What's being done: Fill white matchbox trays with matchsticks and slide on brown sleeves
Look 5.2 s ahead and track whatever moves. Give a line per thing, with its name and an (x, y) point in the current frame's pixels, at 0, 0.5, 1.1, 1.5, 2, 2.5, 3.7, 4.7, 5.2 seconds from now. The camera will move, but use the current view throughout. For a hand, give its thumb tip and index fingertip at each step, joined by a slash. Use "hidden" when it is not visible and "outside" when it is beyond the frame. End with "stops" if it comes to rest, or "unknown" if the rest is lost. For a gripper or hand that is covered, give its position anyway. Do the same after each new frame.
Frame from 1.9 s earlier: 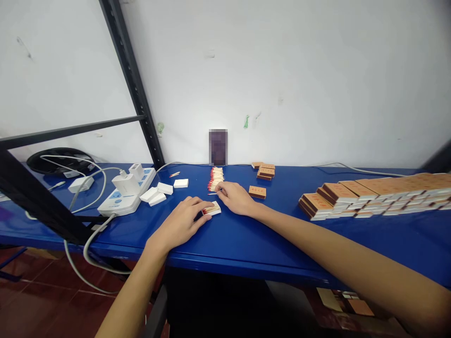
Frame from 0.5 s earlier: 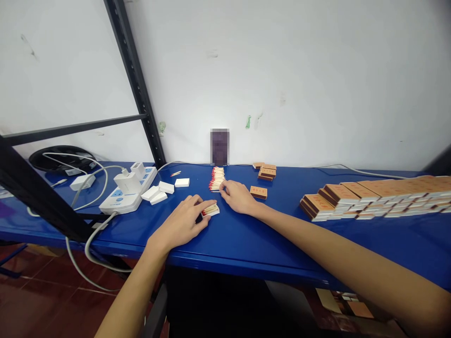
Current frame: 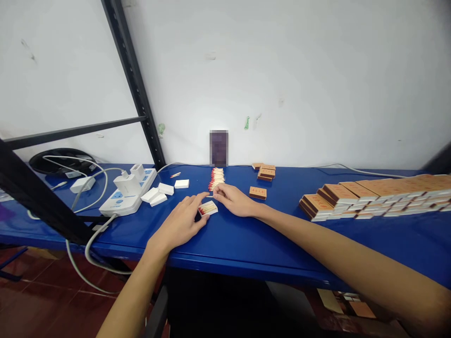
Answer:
left hand: (207, 214)/(211, 193) (211, 215)/(216, 204) (211, 216)/(216, 203) (207, 213)/(208, 190) (208, 213)/(215, 204) (208, 214)/(215, 205) (207, 215)/(210, 197) (207, 214)/(209, 190) (207, 214)/(213, 196)
right hand: (214, 194)/(216, 198) (221, 188)/(219, 190) (220, 190)/(219, 194) (213, 198)/(214, 203) (223, 188)/(220, 186) (223, 187)/(222, 190) (212, 199)/(212, 202) (213, 198)/(214, 202) (221, 192)/(218, 192)

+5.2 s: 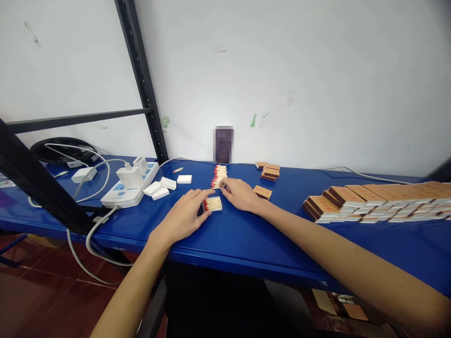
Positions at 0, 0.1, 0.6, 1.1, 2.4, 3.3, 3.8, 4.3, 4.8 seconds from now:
left hand: (210, 210)/(217, 192) (210, 210)/(217, 193) (211, 210)/(217, 192) (211, 210)/(217, 193) (213, 213)/(221, 196) (212, 211)/(216, 188) (212, 211)/(217, 199) (211, 211)/(215, 195) (211, 211)/(213, 204)
right hand: (224, 189)/(221, 188) (224, 189)/(221, 191) (223, 190)/(219, 188) (223, 190)/(221, 191) (221, 194)/(225, 198) (212, 200)/(216, 202) (221, 190)/(220, 192) (220, 196)/(222, 198) (218, 189)/(219, 194)

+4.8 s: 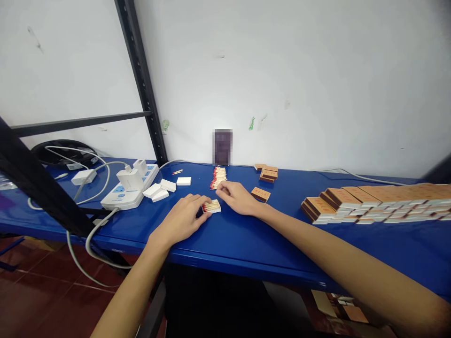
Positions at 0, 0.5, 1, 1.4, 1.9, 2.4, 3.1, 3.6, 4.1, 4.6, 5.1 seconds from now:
brown matchbox sleeve: (261, 194) (261, 194) (261, 194) (261, 194) (261, 194) (261, 194) (261, 194) (247, 200) (231, 206) (228, 205) (228, 209)
left hand: (210, 212)/(212, 205) (211, 213)/(212, 206) (211, 212)/(213, 207) (211, 212)/(213, 207) (209, 211)/(211, 194) (208, 211)/(211, 190) (210, 211)/(213, 195) (208, 210)/(214, 198) (210, 213)/(216, 199) (210, 213)/(217, 201) (210, 215)/(219, 202)
right hand: (217, 191)/(218, 196) (221, 190)/(220, 191) (222, 190)/(221, 193) (224, 192)/(224, 195) (221, 191)/(221, 195) (215, 204)/(218, 209) (214, 211)/(207, 211) (247, 189)/(245, 179) (228, 214)/(216, 196) (224, 214)/(217, 198) (224, 220)/(217, 204)

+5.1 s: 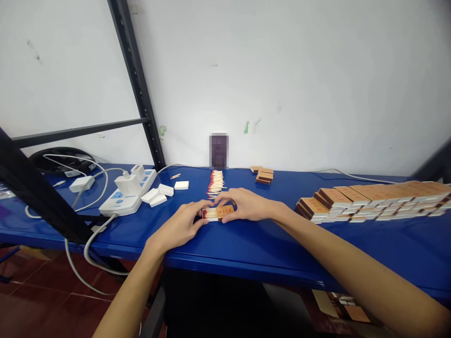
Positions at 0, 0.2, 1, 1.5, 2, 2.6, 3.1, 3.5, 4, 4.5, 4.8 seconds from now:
brown matchbox sleeve: (225, 212) (222, 211) (216, 219) (296, 186) (309, 200) stops
white matchbox tray: (182, 185) (182, 185) (182, 185) (184, 185) (186, 185) (188, 197) (192, 213) (185, 210) (197, 223) stops
pile of red-tipped matchsticks: (216, 181) (216, 181) (216, 181) (216, 181) (216, 181) (215, 185) (216, 189) (214, 191) (214, 198) (214, 189) (214, 189)
left hand: (208, 219)/(216, 205) (207, 219)/(217, 201) (211, 226)/(222, 211) (192, 190)/(202, 187) (189, 187)/(194, 180) (202, 210)/(206, 206) (186, 209)/(203, 208) (183, 209)/(196, 204) (199, 229)/(206, 222) (191, 223)/(200, 219) (194, 228)/(197, 216)
right hand: (221, 223)/(214, 207) (218, 221)/(210, 204) (215, 227)/(212, 219) (294, 192)/(295, 187) (299, 198)/(307, 196) (211, 169)/(209, 168) (209, 173)/(207, 171) (208, 177)/(208, 174) (205, 183)/(204, 179) (219, 205)/(216, 208) (220, 208)/(217, 209)

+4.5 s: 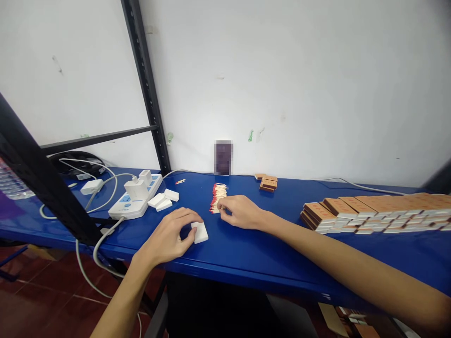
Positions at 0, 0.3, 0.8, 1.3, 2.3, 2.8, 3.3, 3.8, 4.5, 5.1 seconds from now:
white matchbox tray: (199, 232) (201, 231) (207, 228) (201, 216) (202, 218) (210, 221) (210, 224) stops
red-tipped matchstick: hidden hidden (218, 215) (219, 216) (220, 217) (215, 219) (210, 223) (210, 223) (210, 223) (214, 223)
left hand: (196, 228)/(205, 224) (199, 234)/(202, 222) (206, 231)/(205, 229) (190, 210)/(180, 226) (198, 218)/(202, 203) (200, 225)/(211, 214) (199, 219)/(203, 217) (198, 214)/(186, 223) (203, 220)/(199, 231) (207, 231)/(212, 215)
right hand: (223, 211)/(221, 214) (224, 214)/(221, 215) (224, 215)/(224, 217) (225, 214)/(224, 218) (226, 213)/(227, 218) (218, 215)/(219, 220) (218, 216)/(213, 216) (215, 219)/(216, 220) (226, 214)/(223, 216) (224, 215)/(221, 216)

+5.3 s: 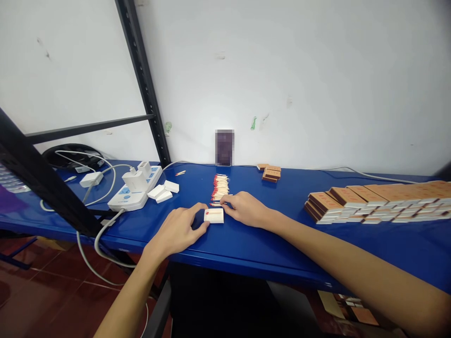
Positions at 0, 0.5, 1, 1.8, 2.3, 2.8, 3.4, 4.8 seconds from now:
white matchbox tray: (214, 216) (217, 219) (218, 223) (218, 225) (218, 224) (218, 227) (211, 218) (215, 220)
red-tipped matchstick: (217, 206) (217, 205) (217, 206) (216, 206) (215, 207) (217, 211) (212, 219) hidden
left hand: (208, 221)/(210, 212) (211, 229)/(209, 219) (212, 231)/(210, 221) (210, 234)/(209, 222) (210, 232)/(209, 222) (210, 234)/(211, 222) (208, 226)/(206, 218) (209, 227)/(209, 217)
right hand: (225, 206)/(222, 209) (224, 206)/(224, 209) (223, 206)/(222, 208) (220, 210)/(212, 208) (221, 209)/(214, 209) (221, 209)/(223, 212) (214, 219)/(216, 220) (223, 205)/(224, 209)

